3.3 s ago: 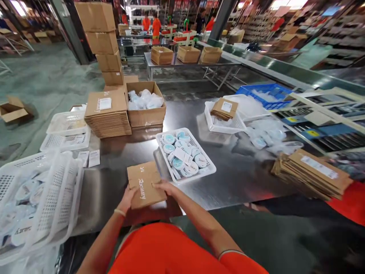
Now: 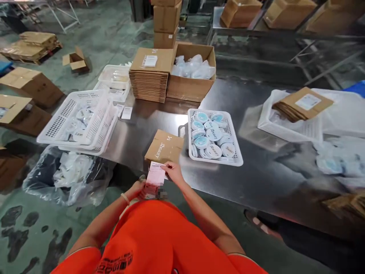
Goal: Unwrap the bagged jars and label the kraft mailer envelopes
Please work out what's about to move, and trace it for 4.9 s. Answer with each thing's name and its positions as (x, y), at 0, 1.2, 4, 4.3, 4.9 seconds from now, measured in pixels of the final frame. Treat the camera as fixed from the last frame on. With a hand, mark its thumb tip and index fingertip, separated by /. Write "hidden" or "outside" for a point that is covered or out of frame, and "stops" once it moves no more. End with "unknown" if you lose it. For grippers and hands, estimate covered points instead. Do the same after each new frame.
strip of shipping labels on pink backing: (155, 177) (155, 156) hidden (143, 168) (147, 163)
left hand: (146, 179)/(148, 184) (150, 167)/(150, 161) unknown
right hand: (159, 165)/(163, 169) (163, 151)/(162, 154) (157, 162)/(154, 156) (157, 170)/(152, 156) (164, 149)/(171, 143)

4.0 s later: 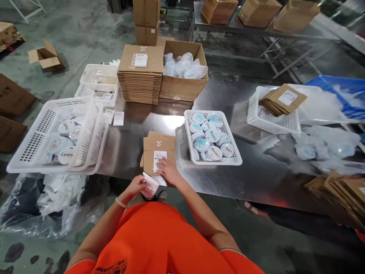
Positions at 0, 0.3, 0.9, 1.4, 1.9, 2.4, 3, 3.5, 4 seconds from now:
kraft mailer envelope: (159, 155) (159, 155) (162, 152) (220, 193) (199, 167) (203, 169) stops
strip of shipping labels on pink backing: hidden (146, 182) (150, 175) (164, 183) (169, 181) (154, 187) (148, 181) (152, 173) (137, 171)
right hand: (159, 172)/(155, 165) (160, 180)/(153, 165) (165, 156)/(171, 148) (230, 201)/(231, 194) (214, 173)/(212, 170) (159, 194)/(159, 193) (155, 182)/(155, 184) (165, 147)/(165, 148) (154, 154)/(157, 146)

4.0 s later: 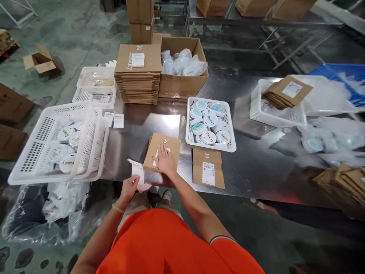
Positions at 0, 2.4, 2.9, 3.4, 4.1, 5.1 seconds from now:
strip of shipping labels on pink backing: (140, 175) (111, 189) hidden hidden hidden hidden
strip of shipping labels on pink backing: hidden hidden hidden (128, 185) (160, 189) (156, 175)
left hand: (138, 178)/(141, 178) (108, 192)/(106, 200) unknown
right hand: (157, 156)/(160, 147) (116, 172)/(119, 174) unknown

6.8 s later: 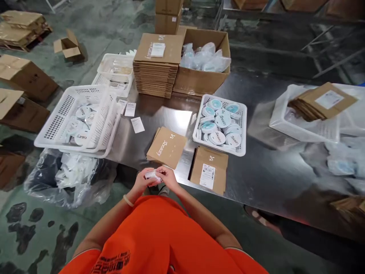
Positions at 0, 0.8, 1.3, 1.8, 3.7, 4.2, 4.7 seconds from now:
kraft mailer envelope: (167, 147) (167, 147) (167, 147) (189, 165) (210, 171) stops
strip of shipping labels on pink backing: (153, 176) (157, 166) (133, 166) (153, 171) (149, 175) (141, 171) (151, 174)
left hand: (156, 176)/(152, 169) (159, 173)/(158, 172) (146, 161)/(147, 163) (160, 173)/(161, 172) (149, 176)/(146, 180) (151, 163)/(152, 156) unknown
right hand: (155, 173)/(156, 172) (173, 144)/(173, 145) (159, 150)/(163, 142) (205, 169)/(203, 167) (171, 145)/(174, 141) (180, 153)/(185, 151) (180, 157)/(179, 156)

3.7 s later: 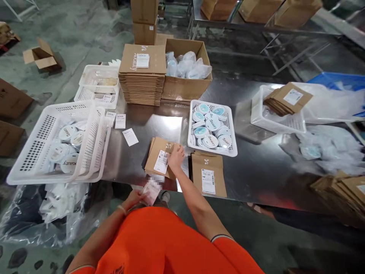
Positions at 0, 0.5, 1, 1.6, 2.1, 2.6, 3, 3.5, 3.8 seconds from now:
kraft mailer envelope: (163, 158) (165, 158) (164, 159) (209, 179) stops
strip of shipping labels on pink backing: (150, 191) (140, 187) (152, 190) (168, 194) (159, 192) (157, 187) (159, 181) (151, 185) (157, 192)
left hand: (151, 193)/(147, 197) (150, 177)/(150, 169) unknown
right hand: (168, 155)/(170, 150) (177, 162)/(182, 158) (178, 165)/(177, 165) (185, 195)/(185, 187) (163, 187)/(165, 184) (164, 181)/(165, 183) (167, 154)/(167, 154) (158, 162)/(161, 153) (182, 164)/(182, 164)

